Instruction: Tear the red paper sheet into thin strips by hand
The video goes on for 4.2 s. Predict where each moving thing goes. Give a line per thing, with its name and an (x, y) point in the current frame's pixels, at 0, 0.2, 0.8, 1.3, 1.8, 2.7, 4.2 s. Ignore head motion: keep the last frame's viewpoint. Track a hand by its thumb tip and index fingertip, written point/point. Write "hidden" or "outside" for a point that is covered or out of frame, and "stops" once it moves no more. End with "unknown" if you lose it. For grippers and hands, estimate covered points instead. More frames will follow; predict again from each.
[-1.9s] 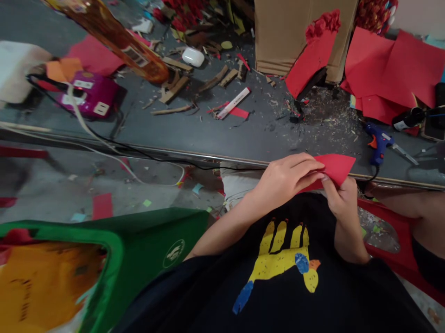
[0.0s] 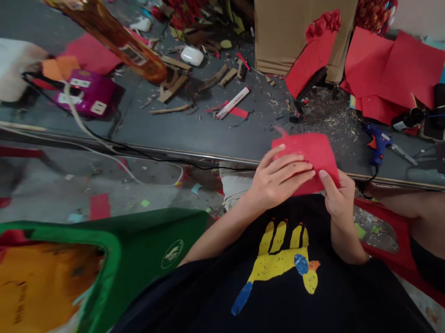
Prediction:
red paper sheet: (311, 159) (327, 136) (331, 160) (321, 171) (313, 185) (312, 170) (303, 199)
left hand: (305, 176)/(314, 175) (305, 171)/(310, 170) (307, 172)/(307, 177) (302, 163)/(303, 169) (304, 171)/(306, 173) (307, 176)/(307, 175) (305, 175)/(300, 183)
right hand: (318, 172)/(313, 170) (315, 174)/(312, 169) (310, 178)/(308, 173) (312, 182)/(310, 177) (318, 193)/(310, 180) (309, 177)/(303, 175) (307, 184)/(303, 188)

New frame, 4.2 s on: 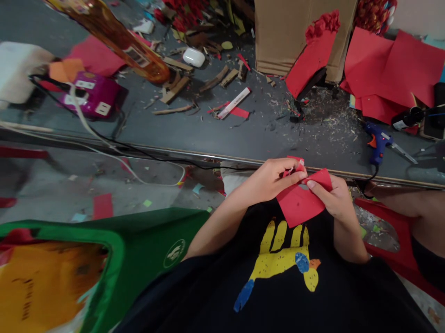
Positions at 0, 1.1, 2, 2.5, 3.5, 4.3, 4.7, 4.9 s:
red paper sheet: (303, 198) (302, 195) (308, 181) (308, 186) (321, 158) (322, 160) (321, 168) (322, 170)
left hand: (305, 173)/(300, 182) (309, 169)/(302, 178) (304, 173)/(307, 172) (299, 167)/(299, 171) (292, 184)/(297, 186) (302, 184)/(307, 179) (306, 185)/(309, 180) (306, 182)/(307, 180)
right hand: (307, 182)/(303, 186) (306, 179)/(304, 187) (308, 185)/(300, 183) (309, 186)/(300, 177) (311, 189)/(306, 186) (308, 177)/(308, 175) (308, 178)/(305, 178) (308, 179)/(306, 180)

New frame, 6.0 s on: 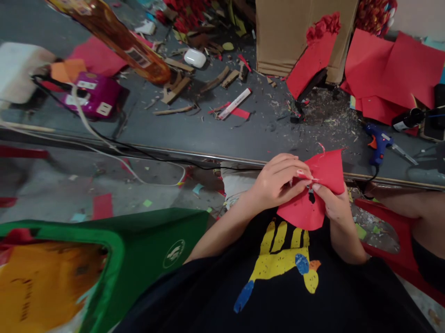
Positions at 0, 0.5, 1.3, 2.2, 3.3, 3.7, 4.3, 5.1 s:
red paper sheet: (317, 186) (315, 188) (312, 185) (313, 183) (315, 183) (329, 167) (321, 178) (327, 167)
left hand: (311, 181)/(310, 180) (313, 181)/(311, 179) (311, 178)/(308, 179) (308, 185)/(309, 181) (307, 186)/(308, 186) (303, 193)/(310, 192) (302, 177)/(302, 178) (309, 212)/(314, 180)
right hand: (310, 184)/(308, 185) (311, 184)/(308, 182) (307, 182)/(302, 183) (309, 184)/(304, 186) (309, 187)/(305, 191) (310, 192)/(311, 193) (311, 185)/(305, 181) (322, 181)/(316, 185)

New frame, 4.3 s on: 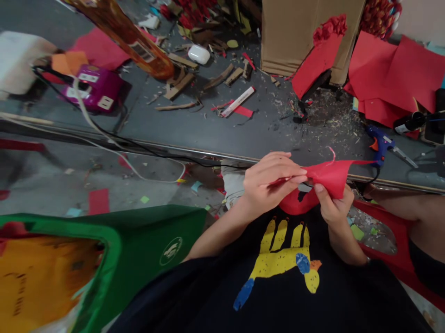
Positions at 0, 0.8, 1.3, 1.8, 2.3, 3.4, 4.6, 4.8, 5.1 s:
red paper sheet: (324, 179) (330, 167) (336, 160) (329, 163) (326, 162) (324, 173) (323, 178) stops
left hand: (306, 177)/(305, 178) (312, 212)/(318, 180) (300, 176)/(306, 174) (314, 183)/(314, 172) (316, 176)/(316, 173) (313, 175)/(316, 175) (313, 174)/(310, 172) (312, 174)/(313, 170) (303, 168)/(306, 167)
right hand: (313, 185)/(308, 181) (324, 181)/(318, 185) (333, 183)/(329, 179) (326, 178)/(322, 179) (316, 180)/(316, 177) (319, 172)/(323, 190) (319, 171)/(324, 186) (320, 171)/(325, 187) (325, 170)/(332, 186)

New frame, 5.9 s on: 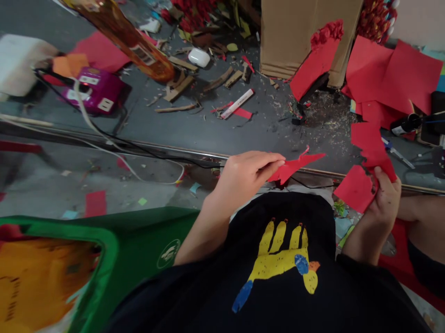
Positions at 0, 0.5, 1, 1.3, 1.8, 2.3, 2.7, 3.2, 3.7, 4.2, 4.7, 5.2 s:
red paper sheet: (369, 164) (357, 135) (382, 132) (384, 147) hidden hidden hidden hidden hidden hidden hidden hidden
jagged triangular red paper piece: (292, 167) (290, 136) (301, 127) (282, 146) (283, 133) (283, 140) (276, 134) (275, 107) (271, 125) (263, 131) (266, 134) (265, 130)
left hand: (281, 163)/(285, 162) (285, 127)/(284, 129) (286, 132)/(286, 134) (267, 138)/(275, 141) (266, 132)/(276, 133) (267, 127)/(272, 131) (262, 117)/(273, 124) (270, 84)/(271, 91) (272, 103)/(272, 116) (272, 110)/(269, 116) (270, 111)/(269, 116) (269, 102)/(271, 106)
right hand: (374, 168)/(377, 175) (363, 120)/(367, 117) (387, 144)/(382, 140) (388, 174)/(370, 169) unknown

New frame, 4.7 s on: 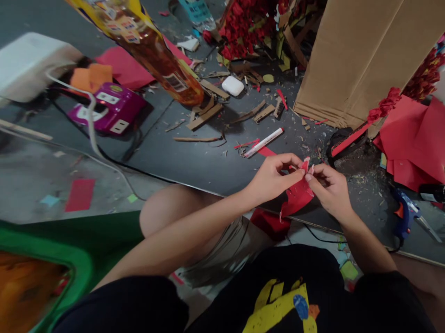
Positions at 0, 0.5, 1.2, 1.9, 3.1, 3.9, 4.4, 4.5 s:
jagged triangular red paper piece: (298, 194) (299, 193) (295, 196) (286, 205) (294, 193) (300, 198) stops
left hand: (307, 172)/(304, 175) (310, 167)/(309, 165) (311, 172)/(306, 164) (310, 176)/(307, 170) (308, 174)/(307, 174) (304, 175)/(307, 179) (301, 172)/(300, 177) (300, 171)/(299, 176)
right hand: (305, 177)/(307, 181) (313, 173)/(310, 179) (309, 174)/(308, 175) (316, 173)/(308, 173) (304, 176)/(303, 181) stops

